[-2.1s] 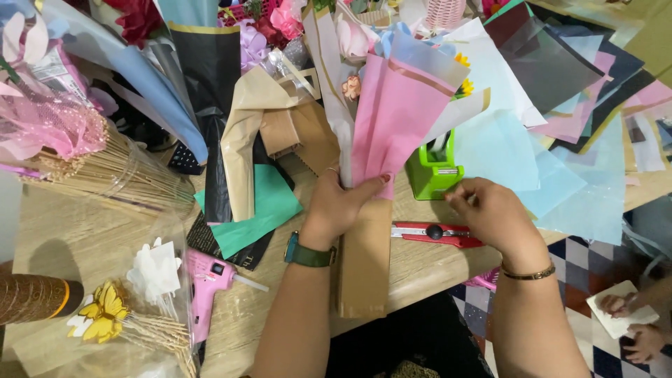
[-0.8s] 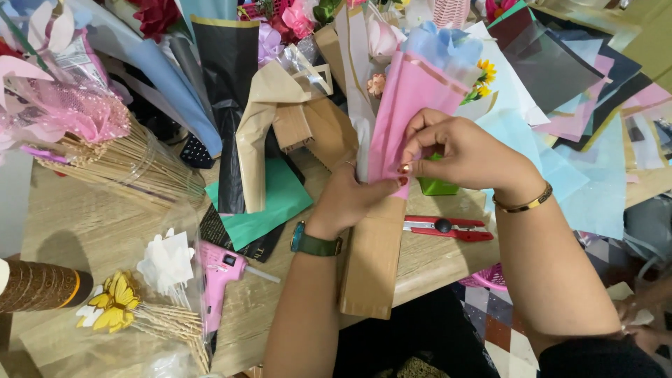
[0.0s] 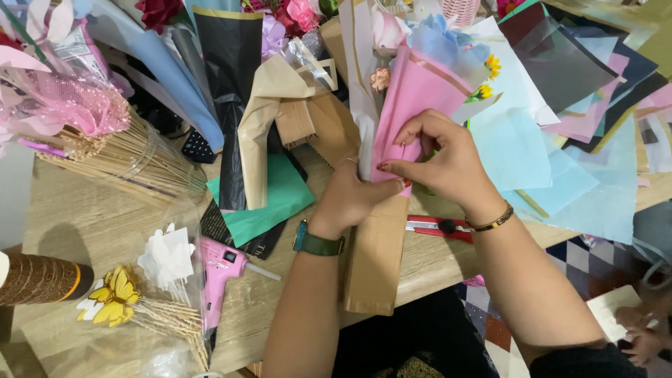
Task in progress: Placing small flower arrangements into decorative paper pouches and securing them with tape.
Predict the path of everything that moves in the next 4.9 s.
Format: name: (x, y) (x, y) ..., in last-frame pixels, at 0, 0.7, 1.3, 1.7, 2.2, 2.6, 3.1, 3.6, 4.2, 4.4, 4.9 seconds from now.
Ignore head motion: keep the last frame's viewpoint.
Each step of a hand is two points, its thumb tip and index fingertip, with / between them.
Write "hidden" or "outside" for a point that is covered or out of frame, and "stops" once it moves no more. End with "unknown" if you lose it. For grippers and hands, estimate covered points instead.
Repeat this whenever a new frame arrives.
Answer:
flower bouquet in pink wrap with cardboard base: (397, 134) (403, 117) (404, 120) (404, 118) (345, 137) (348, 132) (406, 116) (396, 134) (382, 129) (369, 145) (407, 154)
left hand: (407, 182)/(387, 173) (417, 163)/(382, 156) (365, 147)/(372, 155) (366, 144)/(382, 135) (329, 152)/(348, 154) (337, 143)/(345, 130) (373, 136)/(349, 118) (370, 145)/(378, 129) (376, 155)/(353, 133) (340, 148)/(333, 146) (421, 188)/(390, 171)
right hand: (382, 166)/(394, 140) (441, 128)/(438, 122) (405, 151)/(395, 137) (451, 129)/(391, 128) (384, 179)/(384, 134) (390, 176)/(394, 142) (404, 156)/(387, 155) (396, 155)/(377, 149) (386, 152)/(376, 140) (371, 179)/(368, 158) (432, 119)/(410, 115)

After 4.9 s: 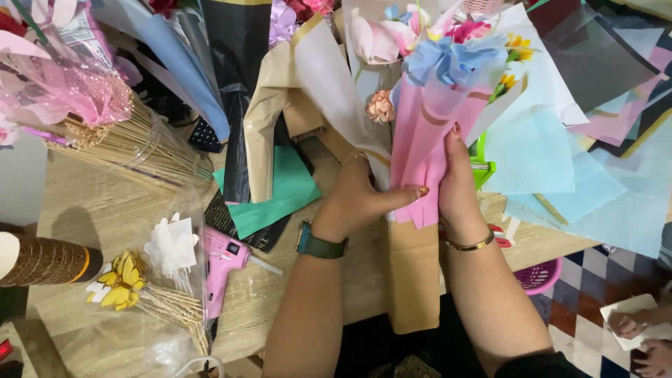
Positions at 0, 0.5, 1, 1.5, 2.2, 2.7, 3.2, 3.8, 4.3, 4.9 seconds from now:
flower bouquet in pink wrap with cardboard base: (418, 158) (353, 114) (351, 89) (363, 110) (353, 105) stops
long light blue translucent sheet: (530, 131) (530, 131) (530, 131) (530, 131) (550, 109) (390, 129) (407, 145) (401, 142) (510, 131) (549, 92)
left hand: (434, 189)/(402, 168) (368, 138)/(340, 108) (363, 127)/(335, 113) (391, 138)/(353, 117) (435, 164)/(425, 158) (381, 141)/(360, 115) (393, 161)/(379, 125) (377, 151)/(354, 123) (469, 174)/(443, 140) (546, 167)/(533, 143)
right hand: (451, 115)/(427, 109) (386, 176)/(403, 129) (385, 165)/(406, 127) (437, 197)/(435, 175) (565, 142)/(564, 139) (427, 243)/(423, 221) (400, 192)/(432, 141) (448, 163)/(455, 151) (543, 142)/(542, 121) (576, 95)/(573, 72)

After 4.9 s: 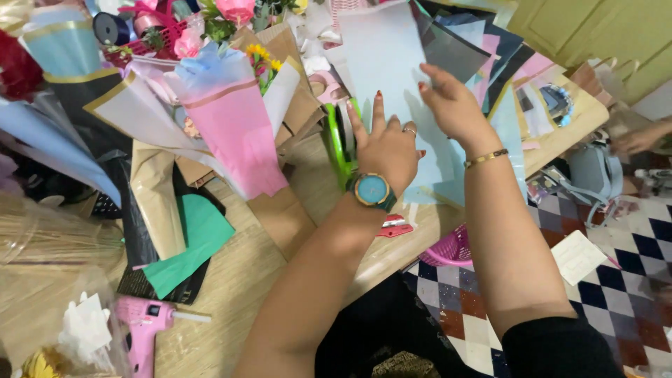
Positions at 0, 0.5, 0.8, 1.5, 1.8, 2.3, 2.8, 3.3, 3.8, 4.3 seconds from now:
pale pink translucent sheet: (485, 71) (476, 70) (476, 88) (483, 47) (493, 46) (460, 62) (441, 44) (411, 61) (410, 60) (411, 67)
darker pink paper sheet: hidden hidden (512, 54) (512, 54) (486, 97) (480, 100) (493, 53) (450, 111) (483, 102) (483, 102)
left hand: (423, 151)/(409, 133) (440, 126)/(442, 109) (435, 122)/(440, 105) (429, 104)/(431, 91) (437, 100)/(438, 86) (437, 115)/(437, 117) (429, 110)/(432, 94) (422, 128)/(425, 119) (422, 129)/(421, 118) (425, 118)/(414, 125)
right hand: (425, 86)/(420, 67) (453, 106)/(479, 92) (475, 121)/(477, 120) (449, 126)/(455, 107) (453, 131)/(500, 105) (449, 122)/(443, 120) (470, 98)/(467, 99) (437, 118)/(441, 108) (445, 101)/(452, 85) (407, 93)/(427, 88)

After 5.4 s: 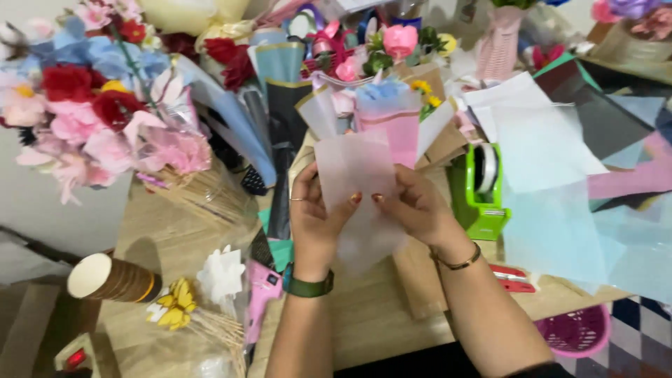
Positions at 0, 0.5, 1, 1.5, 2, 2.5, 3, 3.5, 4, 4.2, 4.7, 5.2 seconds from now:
pale pink translucent sheet: (357, 197) (400, 215) (375, 183) (345, 162) (362, 160) (333, 158) (343, 156) (429, 157) (425, 161) (421, 166) (424, 140) (378, 131)
left hand: (358, 196)/(320, 162) (347, 210)/(360, 216) (344, 196)/(333, 174) (352, 195)/(329, 177) (358, 199)/(326, 160) (347, 193)/(351, 171) (372, 211)/(349, 186) (370, 200)/(382, 171) (368, 198)/(379, 170) (371, 199)/(369, 170) (388, 205)/(385, 199) (371, 198)/(371, 204)
right hand: (378, 202)/(370, 176) (411, 176)/(415, 183) (398, 189)/(405, 200) (398, 184)/(412, 156) (395, 187)/(413, 145) (373, 208)/(383, 183) (376, 201)/(397, 156) (396, 184)/(406, 164) (388, 186)/(390, 175) (391, 183)/(399, 168) (404, 161)/(420, 150) (394, 185)/(414, 149)

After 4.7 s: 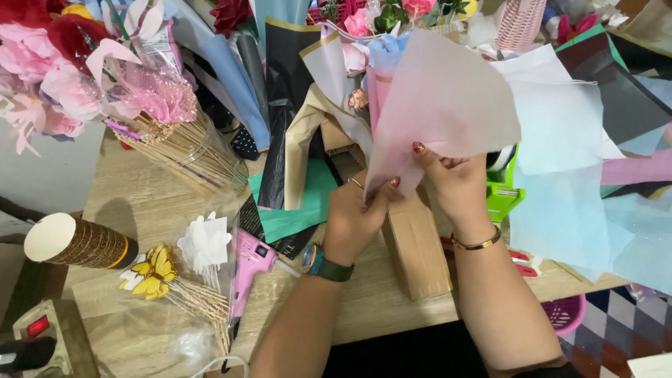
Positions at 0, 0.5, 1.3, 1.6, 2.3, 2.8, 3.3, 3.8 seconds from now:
pale pink translucent sheet: (441, 110) (390, 95) (386, 104) (382, 106) (415, 97) (453, 136) (440, 97) (457, 89)
left hand: (395, 180)/(391, 174) (378, 172)/(376, 178) (403, 188)/(359, 169) (385, 174)/(350, 177) (386, 171)/(383, 154) (383, 167)/(383, 159) (379, 166)/(396, 144) (371, 176)/(377, 175)
right hand: (415, 133)/(433, 122) (402, 159)/(428, 120) (401, 173)/(394, 144) (404, 158)/(393, 136) (394, 161)/(439, 106) (392, 156)/(426, 110) (406, 152)/(422, 125) (402, 154)/(419, 133)

